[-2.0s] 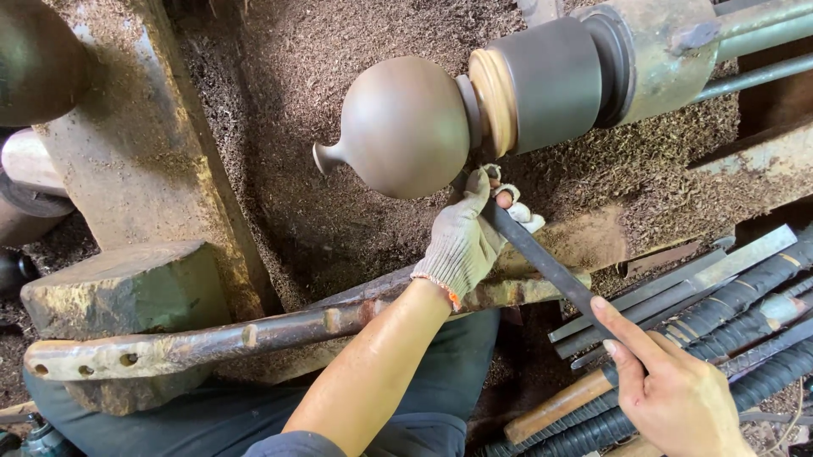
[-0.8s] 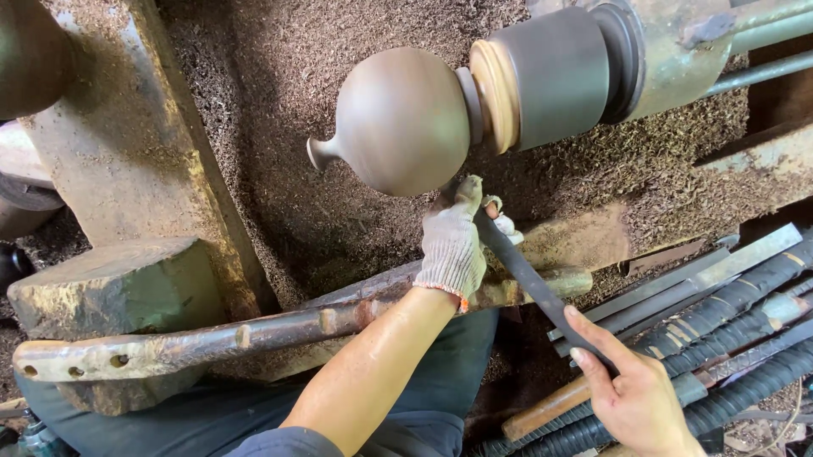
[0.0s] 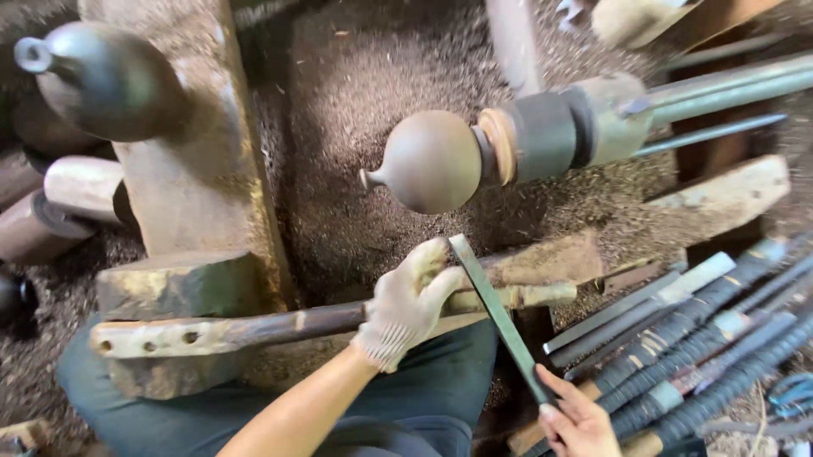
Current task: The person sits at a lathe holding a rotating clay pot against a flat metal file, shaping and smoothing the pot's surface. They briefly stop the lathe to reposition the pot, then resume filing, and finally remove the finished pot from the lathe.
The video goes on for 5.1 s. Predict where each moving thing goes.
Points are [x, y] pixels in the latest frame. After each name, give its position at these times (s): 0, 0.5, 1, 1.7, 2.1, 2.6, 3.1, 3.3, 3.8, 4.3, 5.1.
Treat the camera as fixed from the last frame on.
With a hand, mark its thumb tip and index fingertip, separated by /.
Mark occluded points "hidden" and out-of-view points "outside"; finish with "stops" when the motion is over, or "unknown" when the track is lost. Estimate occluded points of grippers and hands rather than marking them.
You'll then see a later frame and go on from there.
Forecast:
flat square-tipped metal scraper: [503, 324] [495, 329] [455, 353] [425, 330] [424, 326] [420, 330] [417, 336] [421, 335] [434, 329] [444, 321] [433, 320]
long notched wooden tool-rest bar: [340, 320] [349, 289] [332, 329] [309, 332] stops
left hand: [450, 265]/[444, 249] [386, 303]/[392, 280] [327, 367]/[378, 314] [453, 245]/[454, 254] [451, 233]/[453, 242] [443, 228]/[448, 238] [437, 224]/[441, 231] [440, 225]/[443, 231] [450, 238]/[453, 240] [457, 238]/[458, 234] [450, 230]/[451, 237]
right hand: [542, 410]/[540, 369] [493, 417]/[512, 374] [432, 452]/[460, 421] [397, 408]/[421, 378] [400, 400]/[428, 370] [399, 396]/[426, 368] [409, 396]/[430, 366] [409, 398]/[433, 366] [416, 410]/[442, 377] [434, 407]/[458, 372] [417, 405]/[443, 373]

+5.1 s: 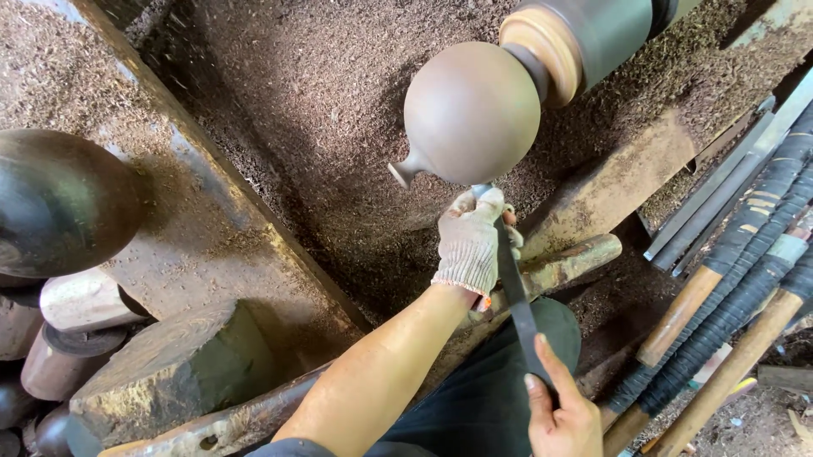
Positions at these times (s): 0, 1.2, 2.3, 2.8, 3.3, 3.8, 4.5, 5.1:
flat square-tipped metal scraper: [514, 292] [466, 313] [453, 313] [448, 314] [456, 315] [451, 317] stops
left hand: [498, 191]/[501, 197] [468, 207]/[470, 206] [451, 193]/[455, 198] [463, 201]/[465, 207] [475, 209]/[472, 210] [467, 210]/[462, 219] [465, 214]/[458, 220] [470, 214]/[467, 218]
right hand: [530, 380]/[542, 338] [469, 407]/[488, 356] [453, 394]/[470, 346] [437, 395]/[460, 348] [444, 400]/[472, 363] [438, 399]/[462, 364] [436, 401]/[447, 353] [434, 404]/[451, 358]

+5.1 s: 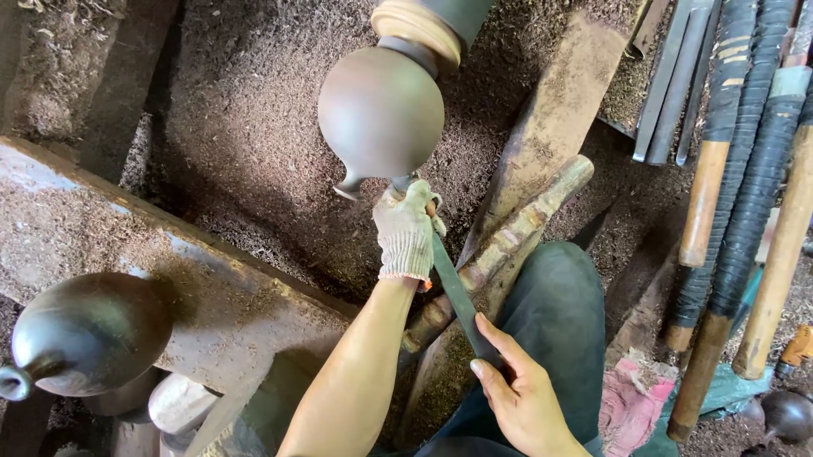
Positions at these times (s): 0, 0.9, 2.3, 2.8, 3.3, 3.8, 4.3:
flat square-tipped metal scraper: [451, 282] [463, 271] [490, 241] [501, 239] [507, 229] [478, 272] [422, 277]
left hand: [427, 186]/[426, 192] [426, 176]/[430, 176] [415, 162]/[422, 166] [431, 155]/[437, 163] [437, 148]/[441, 149] [404, 194]/[412, 193] [373, 190]/[381, 199]
right hand: [474, 369]/[476, 321] [496, 351]/[499, 308] [547, 304]/[533, 266] [556, 307]/[548, 266] [565, 294]/[557, 253] [562, 345]/[552, 311] [474, 356]/[466, 314]

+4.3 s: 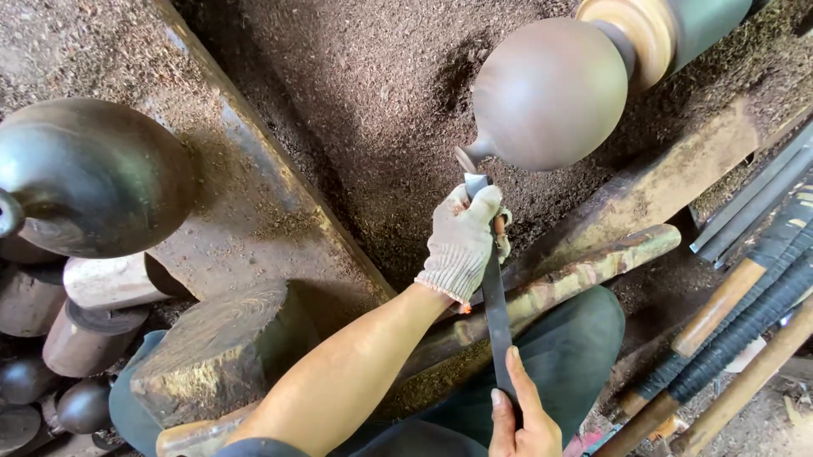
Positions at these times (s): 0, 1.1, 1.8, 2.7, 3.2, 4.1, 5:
flat square-tipped metal scraper: [494, 298] [465, 305] [472, 303] [501, 297] [582, 329] [508, 313] [499, 318]
long notched wooden tool-rest bar: [434, 345] [434, 345] [434, 345] [434, 345] [434, 345] [446, 309] [439, 332]
left hand: [496, 189]/[497, 201] [477, 191]/[467, 191] [489, 198]/[491, 203] [492, 194]/[491, 193] [457, 135]/[463, 148] [496, 251]/[474, 217] [496, 210]/[501, 211]
right hand: [500, 394]/[514, 352] [465, 408]/[477, 354] [463, 409]/[481, 355] [514, 408]/[526, 363] [594, 445]/[603, 396] [531, 404]/[541, 360] [502, 412]/[521, 366]

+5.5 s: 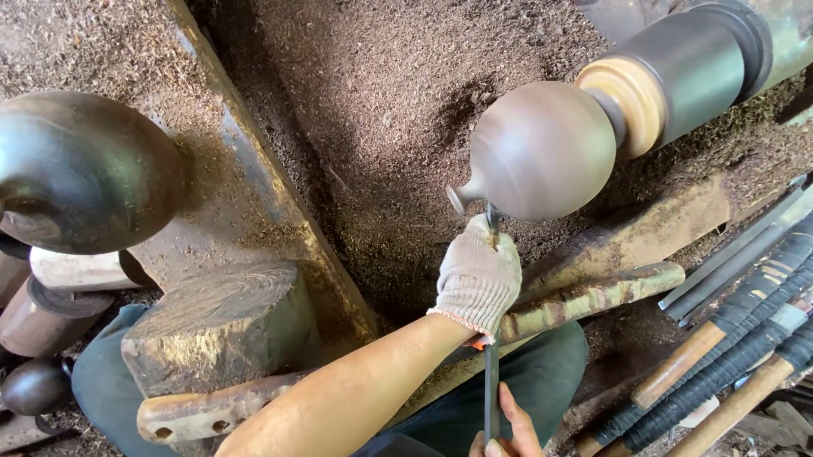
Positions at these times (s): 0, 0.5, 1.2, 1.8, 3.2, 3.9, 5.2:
flat square-tipped metal scraper: [492, 343] [493, 345] [494, 338] [496, 347] [561, 377] [562, 353] [768, 280]
left hand: [503, 234]/[499, 230] [503, 235]/[495, 226] [513, 237]/[514, 235] [523, 244]/[526, 241] [569, 280]/[573, 286] [553, 241]/[553, 250] [658, 228]/[650, 144]
right hand: [488, 441]/[504, 389] [490, 438]/[504, 388] [482, 442]/[505, 391] [475, 447]/[504, 393] outside/[567, 413] [562, 438]/[568, 387] [702, 329]/[725, 315]

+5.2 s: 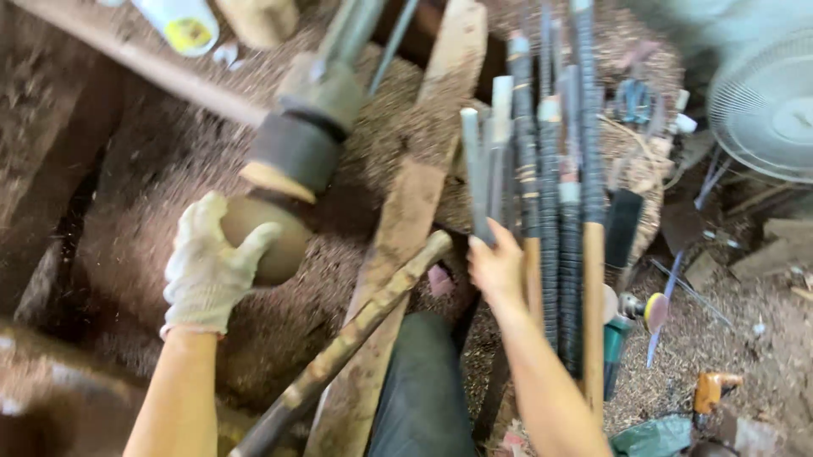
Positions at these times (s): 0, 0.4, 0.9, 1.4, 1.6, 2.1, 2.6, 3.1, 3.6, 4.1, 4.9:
flat square-tipped metal scraper: [476, 178] [450, 174] stops
dark round-nosed metal scraper: [514, 181] [514, 181] [512, 185] [639, 225] [578, 347] [404, 349] [343, 343] [333, 335] [329, 328] stops
long notched wooden tool-rest bar: [299, 394] [299, 394] [299, 394] [299, 394] [299, 394] [269, 436] [247, 416] [233, 420] stops
left hand: [275, 231]/[217, 198] [280, 202]/[221, 184] [243, 308]/[237, 273] [230, 340]/[180, 299] [228, 364]/[160, 328] [274, 402]/[273, 353] [250, 391]/[260, 345] [265, 293]/[269, 294] [259, 288]/[266, 295] [256, 286]/[262, 292] [253, 286]/[259, 294]
right hand: [471, 240]/[484, 218] [509, 222]/[513, 197] [515, 253]/[517, 251] [715, 213]/[700, 229] [576, 322]/[578, 325] [423, 398]/[417, 351] [359, 397]/[345, 351] [342, 379]/[334, 338] [338, 370]/[331, 333] [339, 369]/[329, 333] [337, 370]/[321, 335]

